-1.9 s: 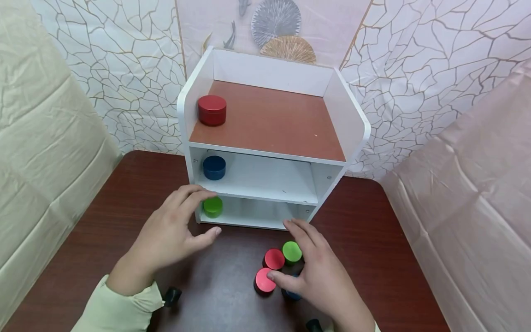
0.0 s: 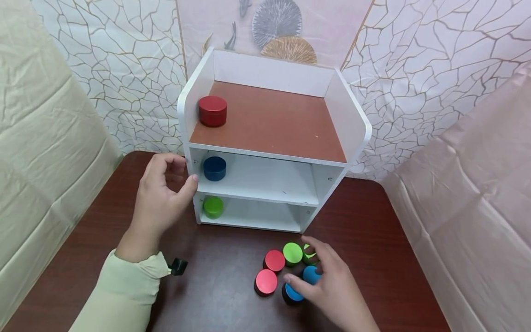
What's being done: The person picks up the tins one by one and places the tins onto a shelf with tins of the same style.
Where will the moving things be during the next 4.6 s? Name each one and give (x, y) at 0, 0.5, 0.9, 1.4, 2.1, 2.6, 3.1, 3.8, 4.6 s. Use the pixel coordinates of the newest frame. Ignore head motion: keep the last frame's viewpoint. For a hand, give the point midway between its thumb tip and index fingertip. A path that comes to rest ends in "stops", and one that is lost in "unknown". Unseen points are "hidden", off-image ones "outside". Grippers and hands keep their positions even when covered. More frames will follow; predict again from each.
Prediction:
right hand: (297, 254) (295, 260) (285, 268) (276, 276) (271, 279) (270, 278) (267, 277) (264, 280) (264, 282)

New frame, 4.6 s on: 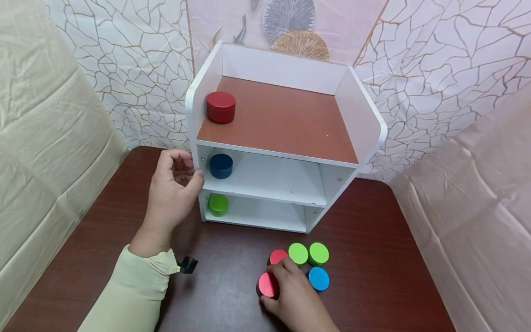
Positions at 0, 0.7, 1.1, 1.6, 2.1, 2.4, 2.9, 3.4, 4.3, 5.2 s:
red round tin: (269, 284) (270, 285) (271, 287) (273, 287) (274, 285) (273, 285) (273, 278) (281, 263) (291, 227) (294, 178)
right hand: (270, 283) (272, 285) (273, 285) (274, 286) (275, 284) (273, 283) (275, 278) (282, 264) (292, 229) (296, 176)

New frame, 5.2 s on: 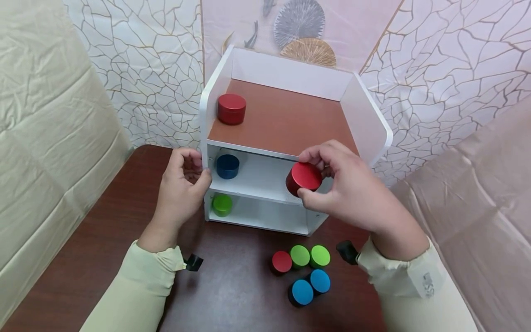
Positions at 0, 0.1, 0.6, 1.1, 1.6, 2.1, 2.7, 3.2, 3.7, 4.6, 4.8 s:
red round tin: (304, 180) (305, 172) (298, 138) (289, 121) stops
right hand: (305, 178) (304, 169) (299, 135) (290, 117) (286, 117) (284, 115) (310, 109) (324, 148) (313, 194) (295, 235) (288, 240)

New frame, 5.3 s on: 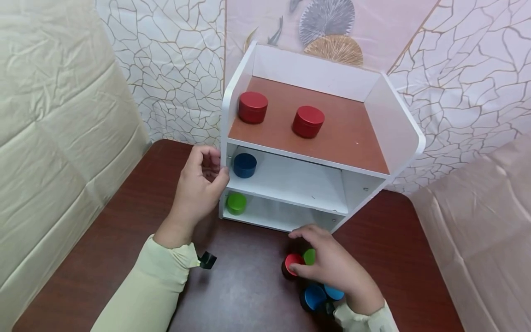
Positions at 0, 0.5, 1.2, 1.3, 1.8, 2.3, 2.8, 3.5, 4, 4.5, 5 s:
red round tin: (293, 266) (293, 266) (293, 266) (293, 266) (293, 266) (294, 266) (294, 265) (294, 260) (296, 253) (300, 246) (305, 243)
right hand: (293, 250) (294, 252) (295, 256) (295, 257) (294, 264) (295, 266) (296, 267) (295, 260) (295, 251) (298, 243) (306, 244)

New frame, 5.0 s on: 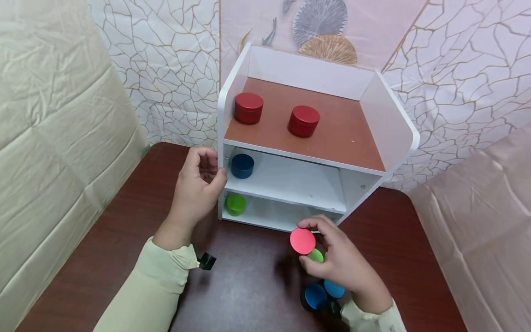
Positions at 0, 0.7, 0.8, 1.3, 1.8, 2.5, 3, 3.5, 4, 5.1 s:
red round tin: (302, 242) (338, 205) (344, 199) (358, 160) (360, 126) (357, 112) (343, 124) (342, 127) stops
right hand: (304, 243) (341, 204) (345, 197) (360, 155) (362, 119) (358, 110) (344, 124) (345, 126) (345, 128) (353, 92)

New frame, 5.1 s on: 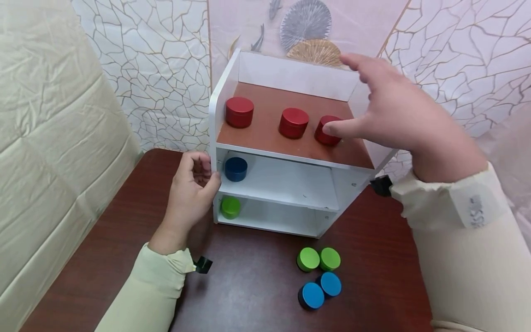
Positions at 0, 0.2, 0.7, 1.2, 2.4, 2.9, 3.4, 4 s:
right hand: (337, 93) (355, 102) (360, 157) (358, 203) (344, 276) (339, 282) stops

